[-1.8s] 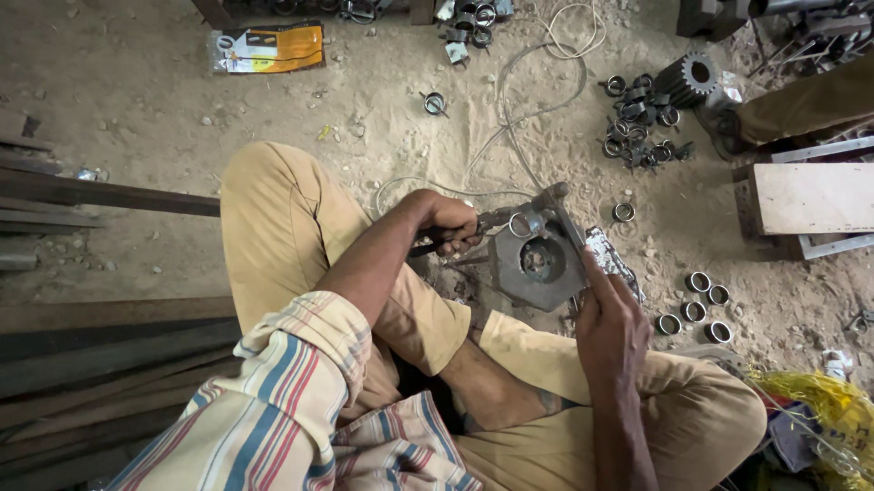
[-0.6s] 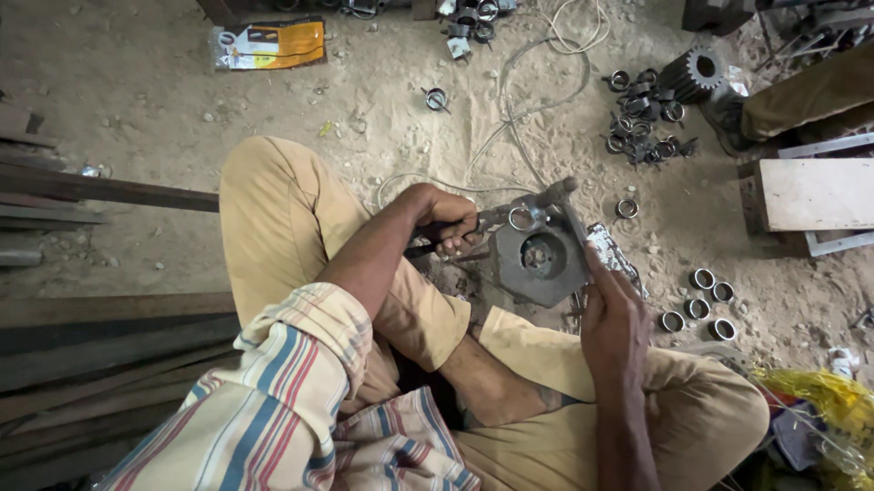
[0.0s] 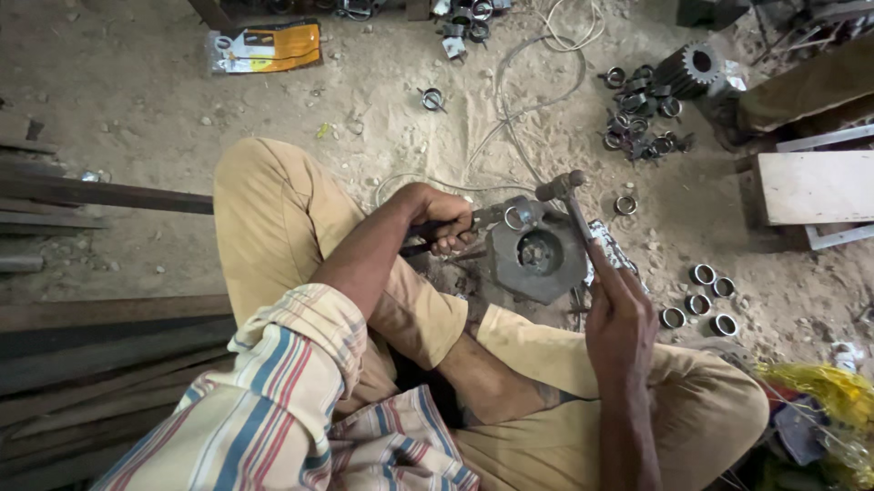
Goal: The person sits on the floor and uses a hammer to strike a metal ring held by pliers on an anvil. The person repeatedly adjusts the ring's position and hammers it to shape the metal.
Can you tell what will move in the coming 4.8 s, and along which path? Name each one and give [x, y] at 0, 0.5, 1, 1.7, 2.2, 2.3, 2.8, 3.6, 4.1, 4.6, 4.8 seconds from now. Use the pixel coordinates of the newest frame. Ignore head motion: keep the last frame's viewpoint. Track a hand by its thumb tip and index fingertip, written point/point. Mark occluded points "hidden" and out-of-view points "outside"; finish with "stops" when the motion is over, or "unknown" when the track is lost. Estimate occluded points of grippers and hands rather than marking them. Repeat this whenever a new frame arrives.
ball-peen hammer: [584, 235] [556, 239] [563, 238] [567, 253] stops
right hand: [601, 286]/[594, 244] [581, 290]/[571, 249] [584, 281]/[585, 251] [583, 281]/[583, 255] [581, 282]/[587, 260] [580, 282]/[585, 259] [569, 280]/[573, 269] [573, 278]/[572, 269] stops

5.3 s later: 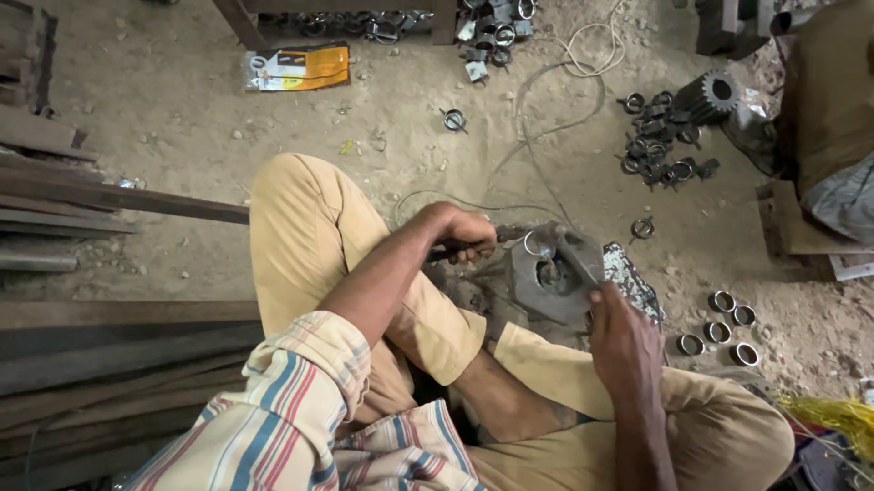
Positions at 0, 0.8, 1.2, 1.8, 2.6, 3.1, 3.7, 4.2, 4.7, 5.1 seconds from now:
ball-peen hammer: [583, 271] [582, 277] [580, 275] [581, 276] [580, 275] [582, 275] [588, 269] [601, 276] [591, 303] [596, 305]
right hand: [598, 294]/[600, 295] [591, 297]/[594, 298] [591, 297]/[593, 295] [592, 297]/[593, 297] [591, 297]/[593, 295] [592, 297]/[595, 295] [607, 293]/[607, 296] [616, 298]/[619, 297] [614, 308]/[615, 303] [522, 326]/[507, 302]

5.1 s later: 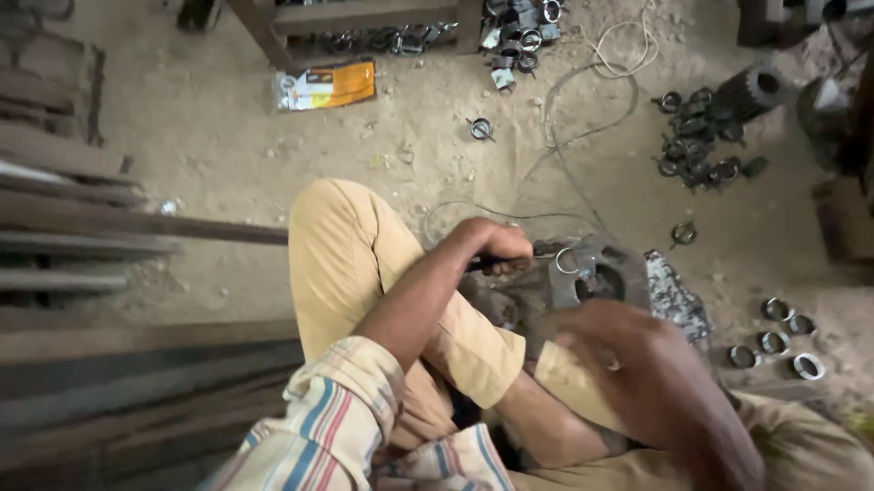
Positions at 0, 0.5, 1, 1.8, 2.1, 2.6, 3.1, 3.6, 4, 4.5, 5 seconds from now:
ball-peen hammer: [637, 319] [648, 324] [648, 324] [648, 324] [648, 324] [625, 319] [629, 296] stops
right hand: [564, 346]/[548, 322] [526, 413]/[501, 378] [526, 362]/[502, 325] [522, 370]/[504, 333] [680, 289]/[678, 268] [635, 318]/[652, 307] [637, 308]/[648, 306] stops

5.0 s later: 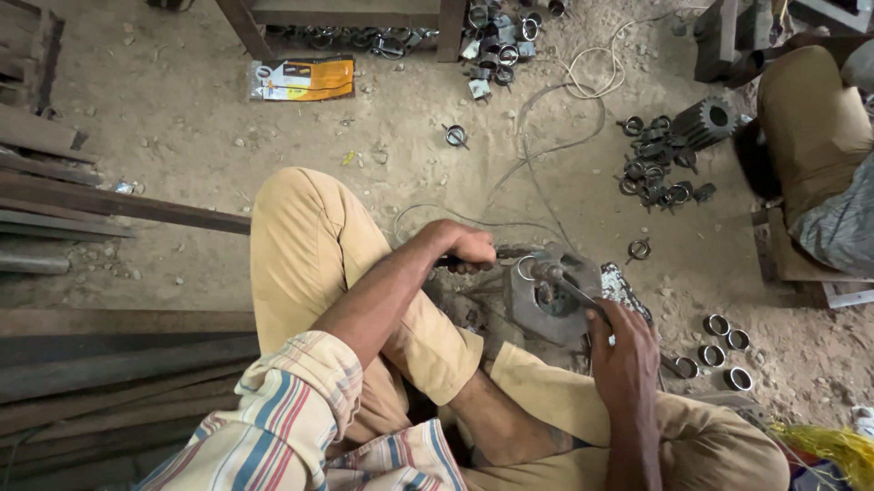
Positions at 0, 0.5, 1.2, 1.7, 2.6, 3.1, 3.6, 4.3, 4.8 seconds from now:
ball-peen hammer: [586, 300] [592, 299] [585, 296] [598, 297] [709, 454] outside outside outside [699, 321]
black-handled pliers: [485, 255] [483, 253] [482, 252] [487, 251] [477, 257] [504, 415] [476, 420] [528, 285] [502, 259]
metal ring with tab: [529, 267] [528, 266] [528, 265] [531, 263] [543, 241] [569, 331] [532, 338] [598, 287] [545, 267]
left hand: [487, 265]/[475, 269] [487, 265]/[474, 268] [485, 264]/[475, 266] [484, 261]/[475, 267] [492, 268]/[488, 271] [521, 418]/[521, 412] [495, 421]/[500, 420] [548, 310]/[519, 296] [499, 277]/[494, 265]
right hand: [593, 312]/[600, 302] [598, 310]/[604, 301] [595, 315]/[601, 302] [604, 315]/[610, 302] [664, 360]/[679, 353] outside outside outside [674, 303]/[684, 303]

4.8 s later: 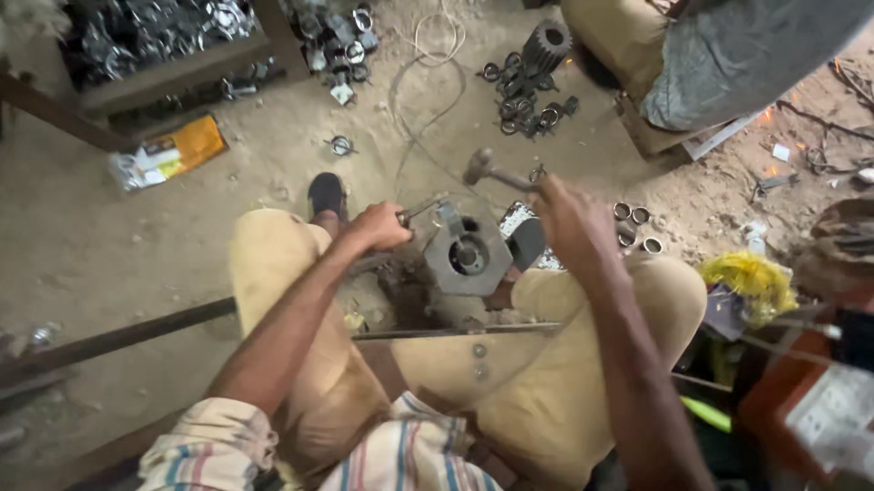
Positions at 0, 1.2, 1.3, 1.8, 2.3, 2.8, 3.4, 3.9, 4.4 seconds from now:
ball-peen hammer: [522, 184] [490, 196] [489, 215] [489, 216] [485, 223] [489, 230] [489, 226] [486, 226] [504, 214]
black-handled pliers: [406, 217] [409, 233] [409, 232] [399, 251] [394, 250] [393, 251] [392, 253] [390, 250] [396, 238]
metal ring with tab: [447, 213] [456, 234] [457, 233] [448, 230] [441, 227] [440, 222] [434, 226] [431, 222] [440, 223]
left hand: [406, 233]/[401, 226] [404, 245]/[403, 244] [405, 245]/[405, 243] [418, 264]/[401, 259] [418, 260]/[400, 257] [417, 258]/[399, 256] [416, 258]/[402, 257] [416, 255]/[398, 254] [408, 246]/[399, 250]
right hand: [532, 194]/[542, 192] [507, 219]/[507, 201] [507, 227]/[506, 216] [503, 234]/[502, 222] [500, 238]/[500, 226] [499, 239]/[497, 234] [498, 246]/[497, 229] [494, 241]/[492, 223] [508, 234]/[512, 226]

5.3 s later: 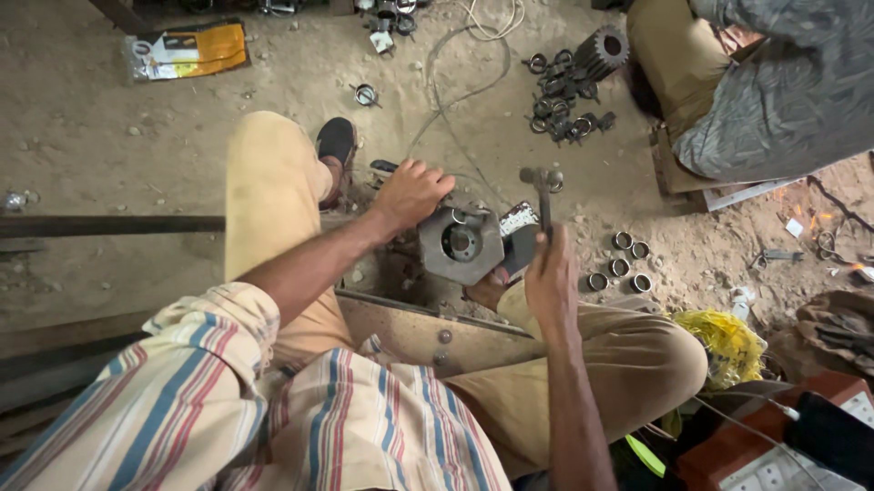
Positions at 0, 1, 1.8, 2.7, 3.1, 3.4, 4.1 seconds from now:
ball-peen hammer: [545, 221] [507, 240] [510, 240] [525, 239] [531, 241] [524, 237] [533, 233]
metal ring with tab: [466, 217] [470, 214] [469, 215] [465, 215] [467, 215] [470, 212] [456, 184]
left hand: [436, 190]/[442, 186] [438, 188]/[441, 185] [440, 189]/[443, 186] [440, 190]/[440, 188] [441, 188]/[442, 186] [440, 188]/[441, 185] [437, 219]/[427, 209]
right hand: [539, 237]/[549, 224] [506, 256]/[512, 253] [505, 257]/[509, 260] [513, 258]/[520, 255] [512, 256]/[515, 257] [511, 254]/[516, 254] [529, 245]/[528, 248]

